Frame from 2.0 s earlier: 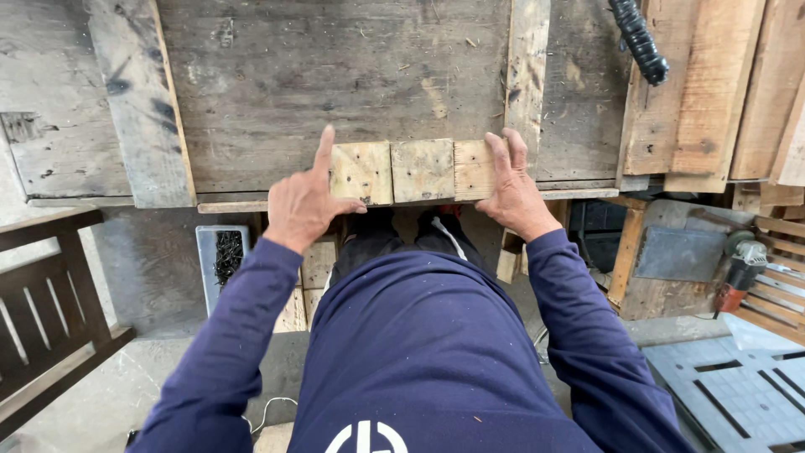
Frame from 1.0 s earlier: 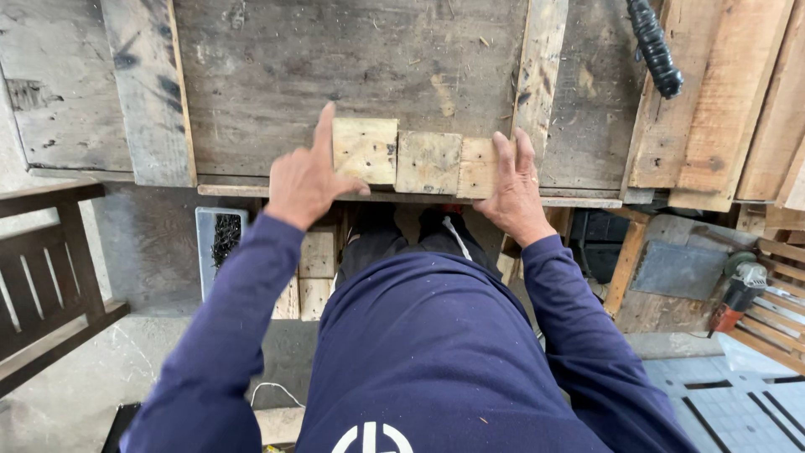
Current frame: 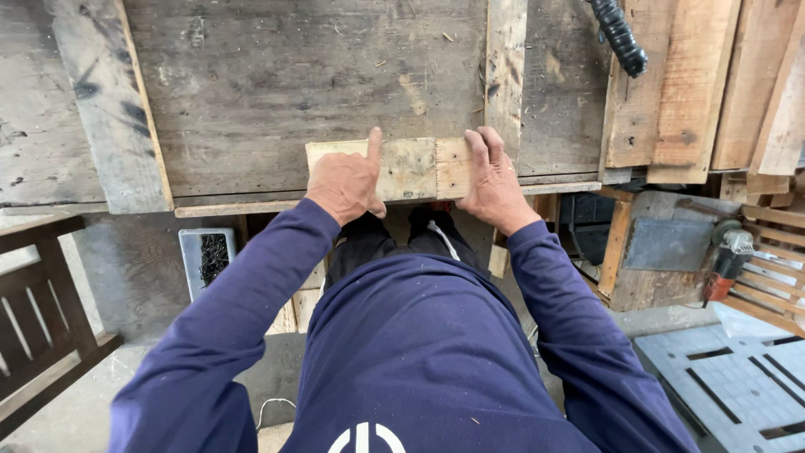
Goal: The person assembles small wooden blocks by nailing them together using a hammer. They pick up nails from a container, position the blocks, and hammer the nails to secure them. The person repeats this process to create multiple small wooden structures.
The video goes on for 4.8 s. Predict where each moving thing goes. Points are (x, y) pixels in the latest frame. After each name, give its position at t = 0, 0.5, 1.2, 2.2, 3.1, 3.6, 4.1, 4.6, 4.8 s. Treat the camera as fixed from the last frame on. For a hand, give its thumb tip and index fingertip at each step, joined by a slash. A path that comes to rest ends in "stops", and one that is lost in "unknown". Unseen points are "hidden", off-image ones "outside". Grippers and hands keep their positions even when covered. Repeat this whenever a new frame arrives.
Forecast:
greyish wooden block: (406, 169) (408, 169) (467, 163) (496, 171) stops
pinkish wooden block: (457, 167) (457, 168) (583, 154) (602, 159) stops
weathered brown plank: (638, 91) (638, 91) (638, 91) (638, 91) (638, 91) outside outside outside outside
reddish wooden plank: (692, 82) (692, 82) (692, 82) (692, 82) outside outside outside outside outside
pale wooden plank: (714, 98) (714, 98) (714, 98) (714, 98) outside outside (786, 12) outside outside
left hand: (386, 220)/(367, 127) (388, 217)/(373, 131) (454, 203)/(451, 134) (526, 188)/(492, 156) (602, 54)/(565, 41) (706, 2)/(648, 20) outside outside outside
right hand: (460, 196)/(469, 132) (455, 196)/(468, 131) (579, 194)/(607, 127) (663, 161)/(717, 123) (633, 143)/(672, 117) (692, 119)/(703, 99) outside outside outside

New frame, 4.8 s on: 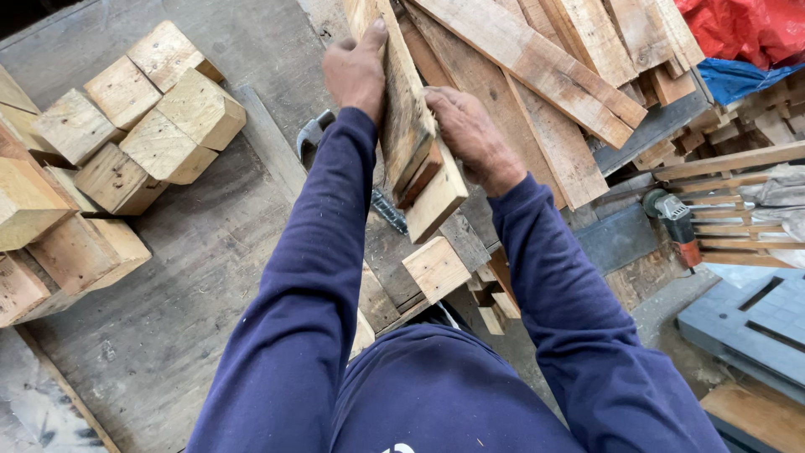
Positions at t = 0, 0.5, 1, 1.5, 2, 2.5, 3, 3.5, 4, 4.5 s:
weathered brown plank: (398, 94) (383, 134) (518, 63) (554, 32) (598, 6) (617, 2) (558, 41) (560, 34) (449, 159) (323, 292)
reddish wooden plank: (414, 113) (399, 122) (555, 50) (595, 16) outside outside (621, 29) (651, 7) stops
pale wooden plank: (426, 138) (410, 148) (552, 83) (586, 47) (635, 16) (659, 9) (614, 78) (618, 85) stops
left hand: (375, 14)/(353, 39) (373, 143)/(382, 157) (520, 61)/(512, 72) (511, 84)/(485, 110) (567, 20)/(554, 88) (600, 9)/(561, 87) (496, 112)/(461, 134) (476, 150)/(474, 139) (337, 281)/(312, 257) (367, 306)/(314, 258)
right hand: (425, 102)/(408, 110) (400, 229)/(415, 165) (523, 104)/(547, 87) (597, 36)/(570, 40) (646, 6)/(611, 7) outside (612, 100)/(591, 110) (616, 129)/(631, 120) (612, 52)/(607, 27) (496, 202)/(463, 176)

